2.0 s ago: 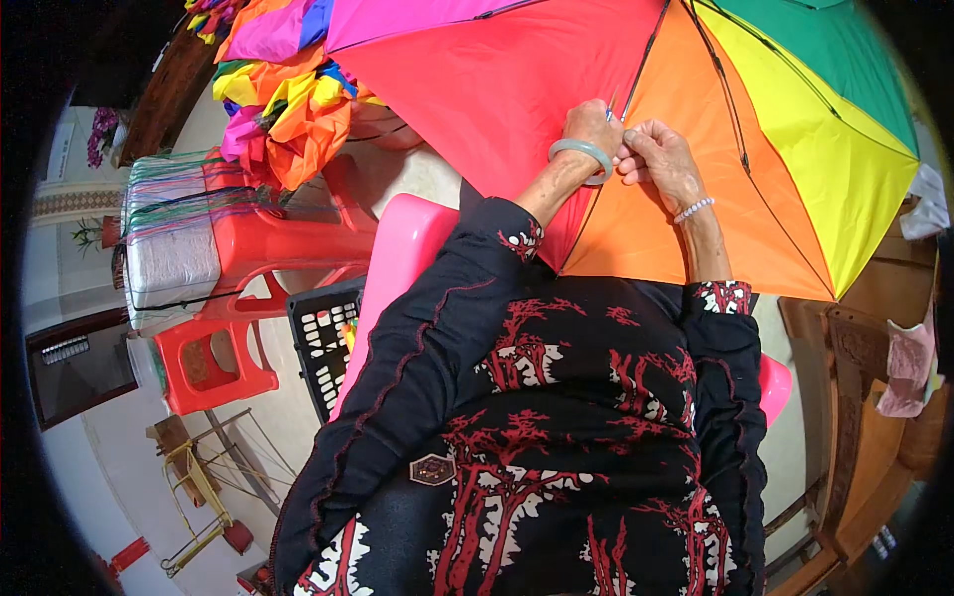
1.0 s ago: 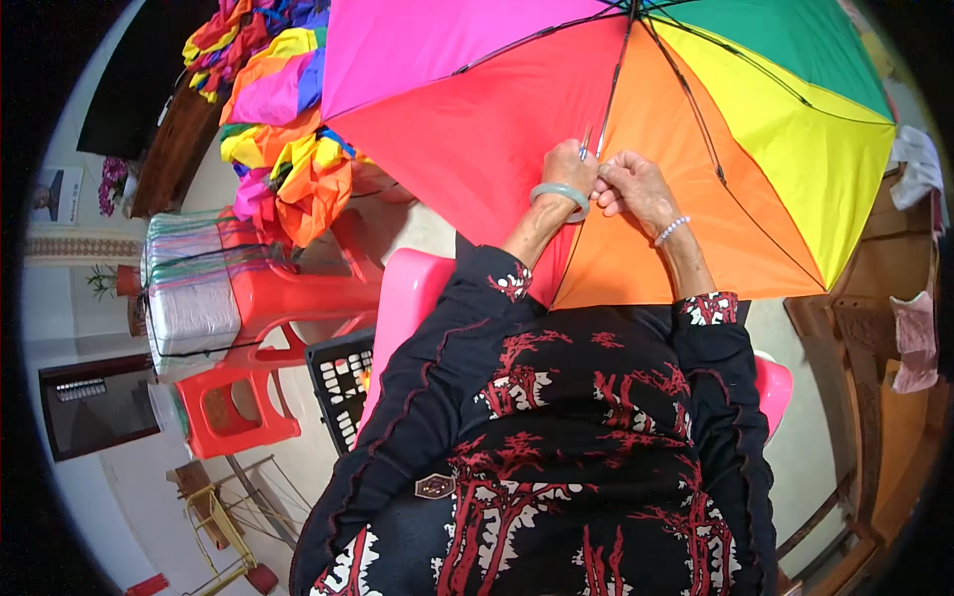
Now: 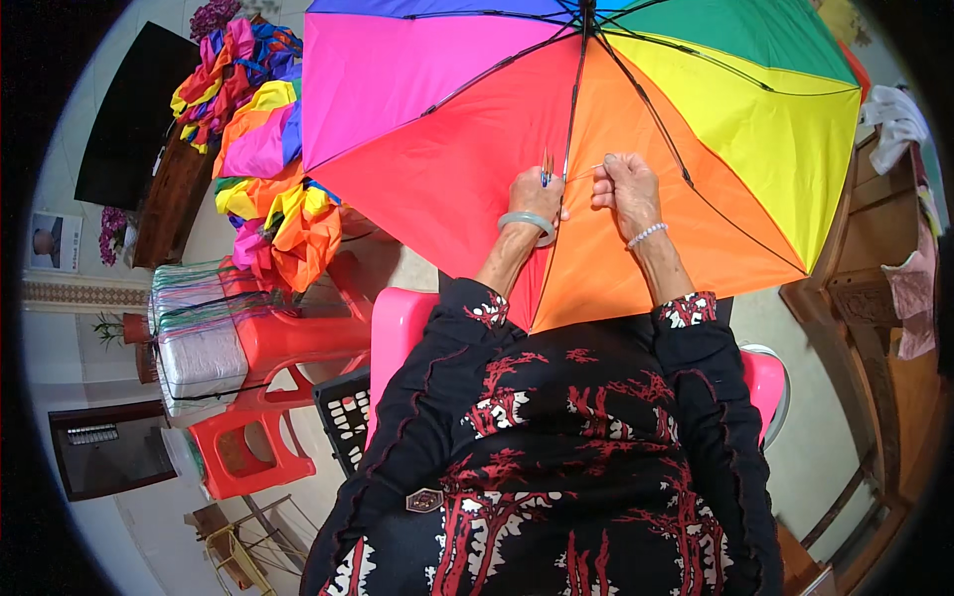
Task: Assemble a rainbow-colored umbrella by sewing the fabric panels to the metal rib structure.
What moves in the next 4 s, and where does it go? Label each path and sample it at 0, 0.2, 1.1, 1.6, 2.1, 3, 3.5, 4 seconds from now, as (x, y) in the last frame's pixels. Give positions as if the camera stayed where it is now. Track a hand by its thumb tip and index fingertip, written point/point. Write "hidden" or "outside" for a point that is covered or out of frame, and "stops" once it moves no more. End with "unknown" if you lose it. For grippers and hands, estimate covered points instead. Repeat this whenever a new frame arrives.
sewing needle with thread: (599, 165) (601, 165) (601, 170) (602, 179) (601, 174) (567, 170) (590, 164) (611, 161)
left hand: (559, 180)/(558, 193) (557, 179)/(559, 198) (559, 179)/(556, 190) (553, 173)/(555, 188) (553, 168)/(552, 184) (557, 166)/(561, 187) (566, 173)/(563, 179) (565, 176)/(561, 171)
right hand: (610, 155)/(607, 163) (610, 154)/(606, 162) (616, 148)/(614, 155) (612, 164)/(614, 168) (610, 169)/(617, 165) (572, 171)/(579, 176) (598, 158)/(607, 161) (629, 157)/(631, 158)

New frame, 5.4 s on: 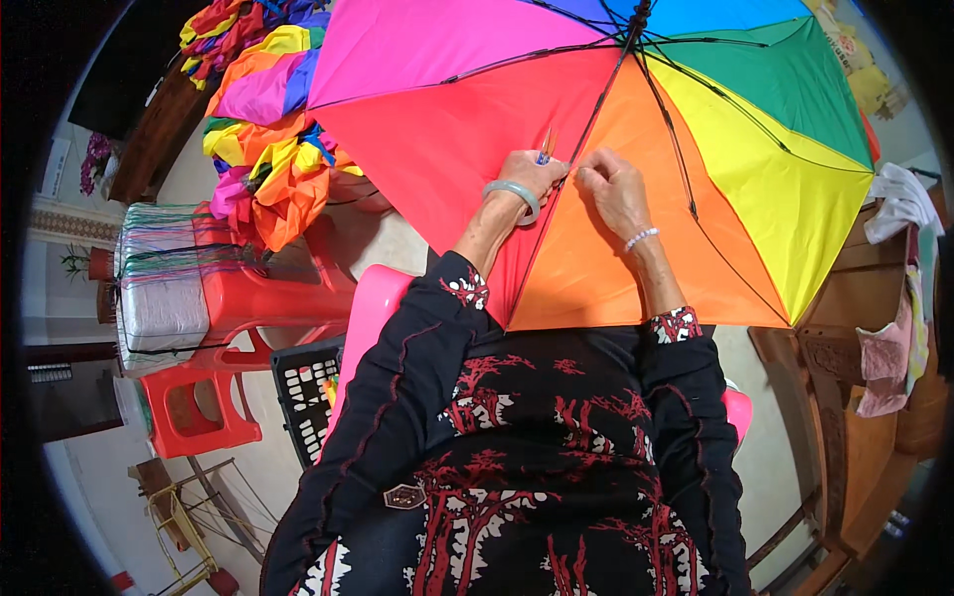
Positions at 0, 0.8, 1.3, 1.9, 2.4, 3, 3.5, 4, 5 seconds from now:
open rainbow umbrella: (608, 104) (608, 104) (608, 105) (624, 88) stops
small blue thread snips: (544, 150) (562, 176) (564, 178) (580, 141) (567, 144) (547, 117) (546, 118) (541, 113) (526, 120)
sewing needle with thread: (577, 168) (598, 165) (598, 168) (616, 153) (603, 153) (621, 144) (629, 139) (616, 135) (633, 138)
left hand: (568, 166)/(559, 178) (545, 186)/(538, 180) (543, 180)/(539, 182) (603, 156)/(595, 170) (593, 159)/(585, 169) (567, 134)/(558, 148) (567, 138)/(558, 152) (567, 127)/(565, 132) (553, 133)/(547, 152)
right hand: (582, 170)/(585, 173) (620, 147)/(619, 148) (617, 153)/(618, 153) (634, 141)/(631, 145) (617, 146)/(615, 151) (636, 139)/(634, 144) (655, 132)/(649, 134) (635, 130)/(630, 135) (652, 134)/(648, 138)

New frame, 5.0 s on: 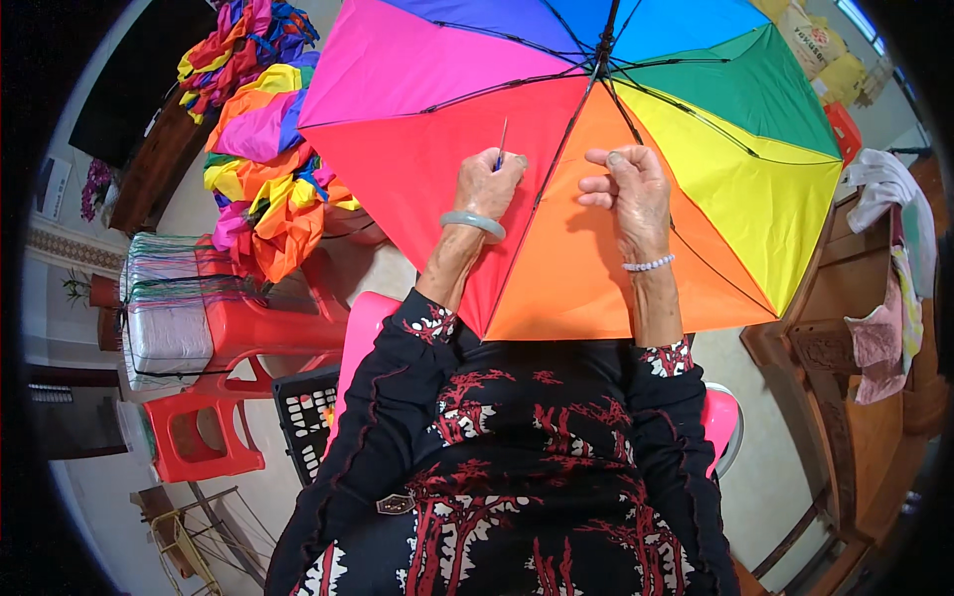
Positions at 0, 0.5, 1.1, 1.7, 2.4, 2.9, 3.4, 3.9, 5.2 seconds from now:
open rainbow umbrella: (584, 116) (584, 116) (584, 116) (584, 116) (585, 98) (596, 91) (595, 100) (589, 118) (589, 131)
small blue thread snips: (501, 150) (525, 166) (517, 166) (514, 175) (474, 125) (527, 175) (563, 202) (538, 201) (523, 197)
sewing needle with thread: (599, 158) (552, 177) (583, 164) (606, 170) hidden hidden hidden hidden hidden
left hand: (526, 160)/(522, 179) (546, 173)/(536, 185) (539, 175)/(532, 188) (537, 186)/(533, 196) (464, 141)/(450, 135) (519, 187)/(504, 181) (555, 213)/(542, 212) (548, 214)/(544, 223) (543, 204)/(545, 217)
right hand: (616, 152)/(614, 156) (563, 181)/(557, 181) (602, 167)/(599, 171) (626, 160)/(621, 162) (768, 190)/(764, 190) (662, 214)/(660, 219) (617, 233)/(618, 241) (645, 153)/(634, 152) (554, 201)/(557, 208)

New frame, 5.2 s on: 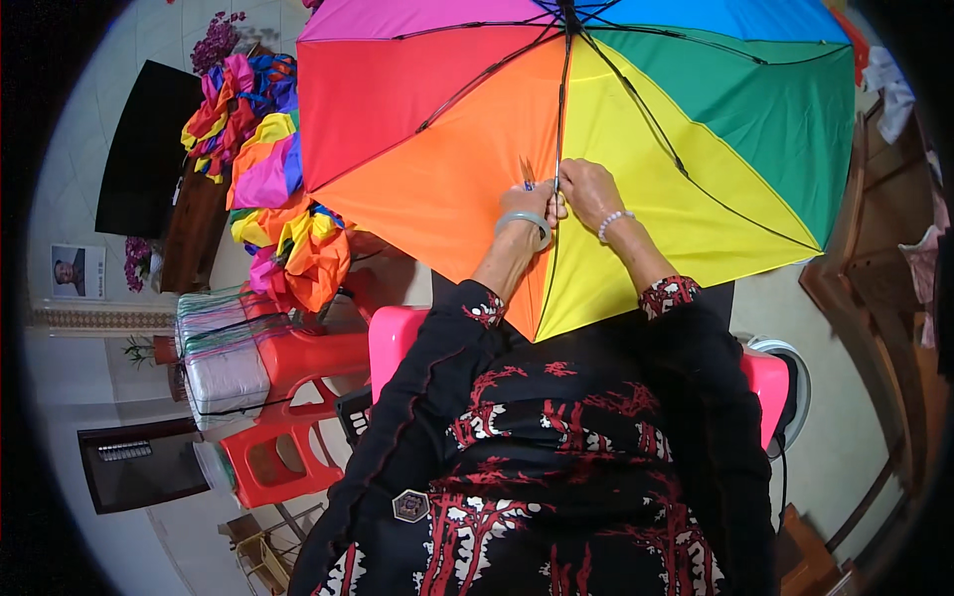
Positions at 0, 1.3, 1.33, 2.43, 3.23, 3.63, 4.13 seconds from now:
open rainbow umbrella: (568, 92) (576, 112) (577, 112) (572, 107) (572, 98) (562, 100) (563, 100)
small blue thread snips: (528, 177) (504, 178) (504, 177) (519, 177) (531, 176) stops
left hand: (550, 180)/(555, 193) (528, 179)/(537, 188) (529, 179)/(537, 189) (542, 180)/(546, 192) (552, 180)/(558, 190) stops
right hand: (560, 174)/(567, 179) (563, 178)/(558, 188) (563, 179)/(558, 189) (578, 166)/(580, 166) (571, 181)/(576, 178) (572, 181)/(574, 187) (580, 165)/(585, 171)

